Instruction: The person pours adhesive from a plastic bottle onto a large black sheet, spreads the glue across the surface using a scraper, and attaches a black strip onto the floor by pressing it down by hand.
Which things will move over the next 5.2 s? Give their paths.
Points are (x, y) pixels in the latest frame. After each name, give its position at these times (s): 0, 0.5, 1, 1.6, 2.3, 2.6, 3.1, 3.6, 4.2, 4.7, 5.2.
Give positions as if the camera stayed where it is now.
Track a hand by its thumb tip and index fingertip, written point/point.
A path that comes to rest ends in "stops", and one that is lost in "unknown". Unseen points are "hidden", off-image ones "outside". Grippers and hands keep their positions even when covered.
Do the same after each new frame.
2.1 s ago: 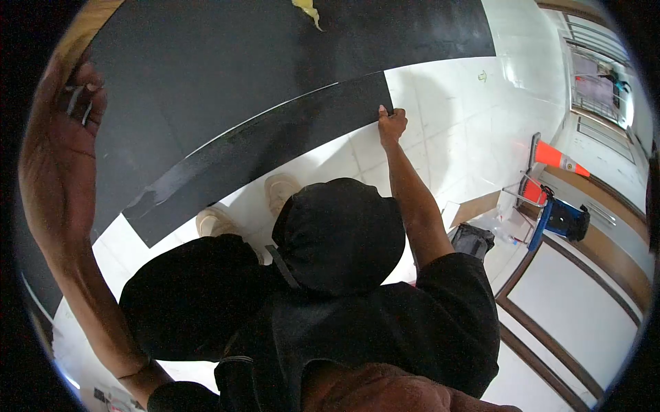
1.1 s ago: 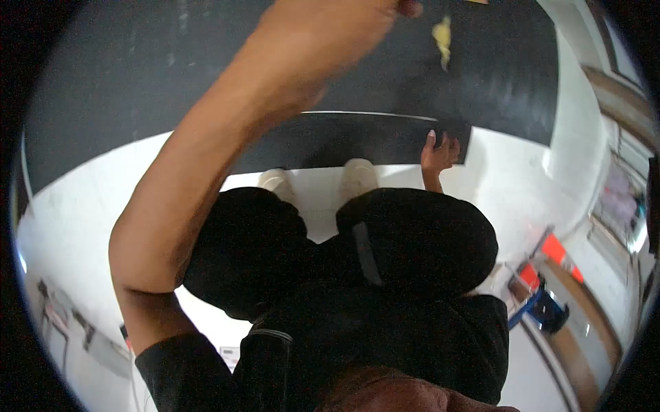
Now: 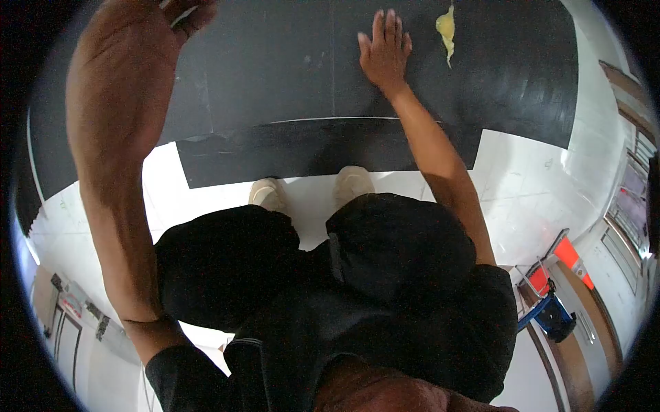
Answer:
wood-patterned scraper: hidden hidden hidden outside outside outside outside outside (428, 50) (446, 38) (431, 71)
left hand: outside outside outside outside outside (141, 8)/outside outside (340, 25)/(326, 37) (167, 164)/(167, 159) (255, 268)/(253, 269) (227, 251)/(224, 251)
right hand: (359, 36)/(374, 15) (277, 34)/(286, 8) (315, 23)/(323, 2) (311, 60)/(334, 29) (260, 111)/(249, 91) (308, 82)/(308, 60) (404, 50)/(417, 33) (354, 83)/(350, 54) (411, 66)/(402, 49) (411, 56)/(410, 44) (410, 80)/(405, 75)

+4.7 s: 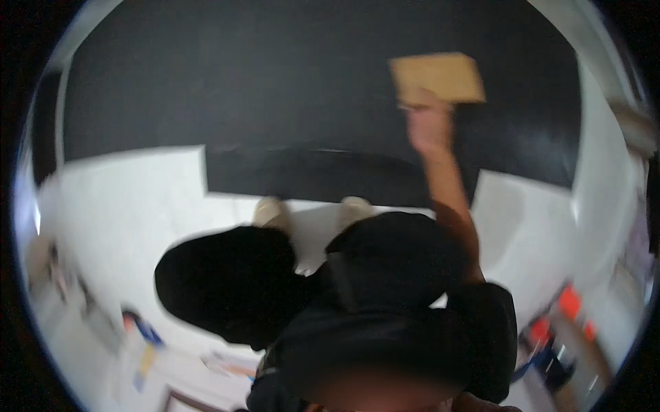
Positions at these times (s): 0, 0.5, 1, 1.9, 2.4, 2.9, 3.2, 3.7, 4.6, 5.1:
wood-patterned scraper: (437, 79) (425, 111) (467, 148) (482, 160) (490, 209) (459, 73) (457, 128) (463, 117) (421, 142) (349, 136)
left hand: (256, 287)/(254, 288) (232, 265)/(229, 266) (229, 285)/(225, 284) (301, 71)/(307, 27) (307, 80)/(308, 26) stops
right hand: (407, 97)/(407, 86) (406, 118)/(403, 115) (453, 161)/(455, 155) (484, 165)/(483, 162) (492, 210)/(489, 205) (472, 92)/(469, 77) (465, 140)/(461, 125) (476, 111)/(474, 111) (416, 164)/(422, 154) (347, 157)/(352, 147)

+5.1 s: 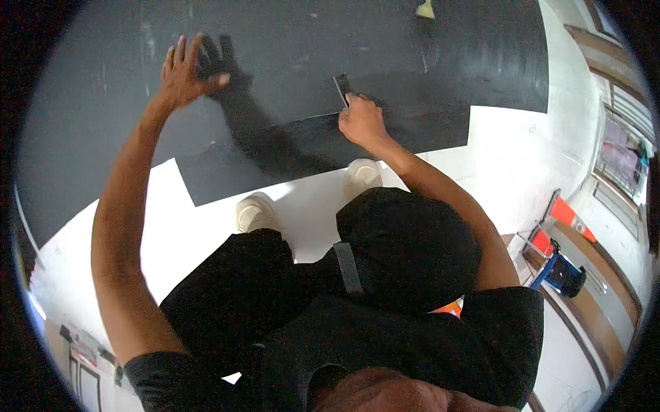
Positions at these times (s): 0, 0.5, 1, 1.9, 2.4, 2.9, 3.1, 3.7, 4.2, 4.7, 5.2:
wood-patterned scraper: (342, 91) (274, 94) (223, 109) (207, 75) (247, 42) (301, 56) (327, 155) (270, 139) (201, 97) (204, 57) (116, 45)
left hand: (221, 79)/(197, 35) (174, 152)/(140, 129) (117, 128)/(96, 136) (105, 124)/(99, 109) (116, 126)/(94, 83) (117, 124)/(93, 84) (119, 123)/(94, 85) (118, 125)/(99, 84) (115, 125)/(97, 82) (107, 125)/(95, 84) (101, 117)/(100, 90)
right hand: (346, 112)/(348, 101) (275, 121)/(282, 108) (221, 132)/(230, 114) (205, 78)/(211, 75) (246, 58)/(246, 41) (294, 62)/(312, 52) (323, 155)/(335, 143) (259, 159)/(269, 150) (175, 112)/(193, 106) (198, 62)/(219, 48) (114, 51)/(136, 29)

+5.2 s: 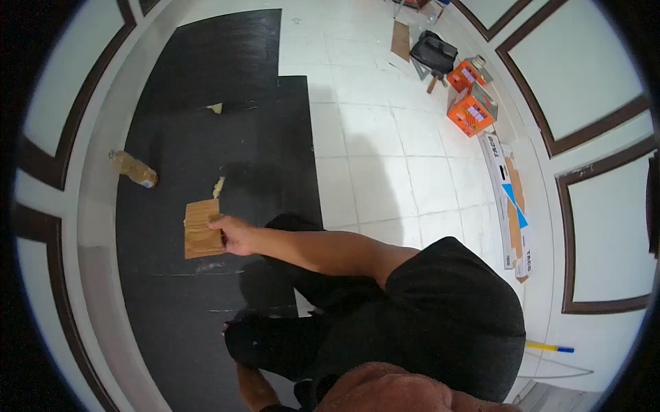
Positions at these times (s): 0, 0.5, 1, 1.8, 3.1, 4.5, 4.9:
wood-patterned scraper: (203, 228) (196, 241) (198, 237) (262, 198) (176, 218) (161, 192) (177, 209)
left hand: (244, 318)/(226, 320) (256, 324)/(247, 319) (244, 323)/(236, 322) (339, 370)/(339, 365) (165, 236)/(140, 234) (172, 232)/(152, 229) (167, 229)/(140, 226)
right hand: (206, 221)/(201, 222) (204, 230)/(198, 232) (204, 223)/(201, 230) (269, 187)/(262, 193) (182, 220)/(189, 209) (132, 215)/(130, 198) (191, 207)/(183, 198)

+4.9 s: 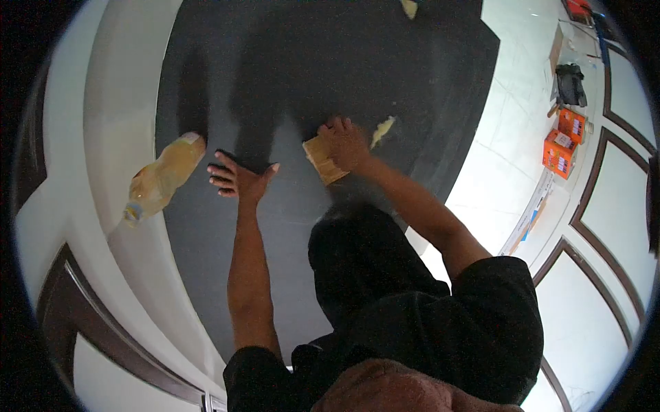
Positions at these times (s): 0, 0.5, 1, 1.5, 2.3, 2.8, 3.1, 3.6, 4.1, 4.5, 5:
wood-patterned scraper: (326, 159) (422, 98) (431, 15) (445, 64) (426, 35) outside outside outside outside outside outside
left hand: (277, 167)/(216, 156) (282, 57)/(238, 39) unknown
right hand: (334, 148)/(323, 128) (432, 84)/(419, 75) (433, 11)/(429, 4) (449, 75)/(449, 70) (431, 24)/(433, 24) outside outside outside outside outside outside

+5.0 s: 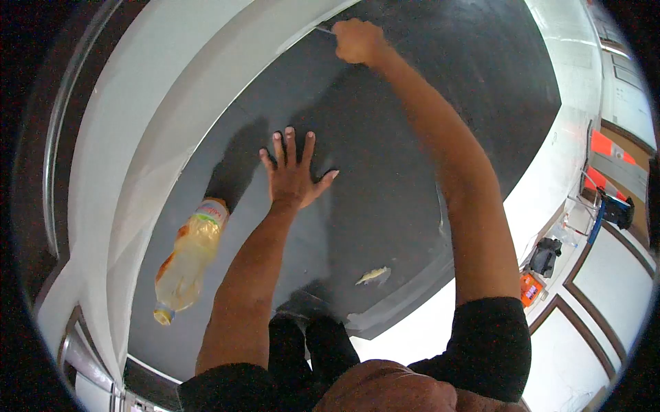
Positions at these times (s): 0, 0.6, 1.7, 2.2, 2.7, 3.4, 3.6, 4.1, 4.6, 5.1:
wood-patterned scraper: (328, 31) (302, 56) (423, 195) (428, 200) (405, 236) (400, 274) (387, 261) (392, 286) (437, 230) (425, 241)
plastic bottle of adhesive: (190, 260) (190, 260) (190, 260) (190, 260) (190, 260) (196, 270) (191, 251) (164, 311) (168, 315) (167, 319)
right hand: (342, 44)/(342, 34) (322, 56)/(302, 47) (434, 205)/(422, 186) (431, 196)/(434, 195) (411, 240)/(403, 226) (405, 286)/(409, 275) (389, 277)/(388, 263) (393, 295)/(399, 286) (442, 242)/(444, 230) (431, 237)/(435, 233)

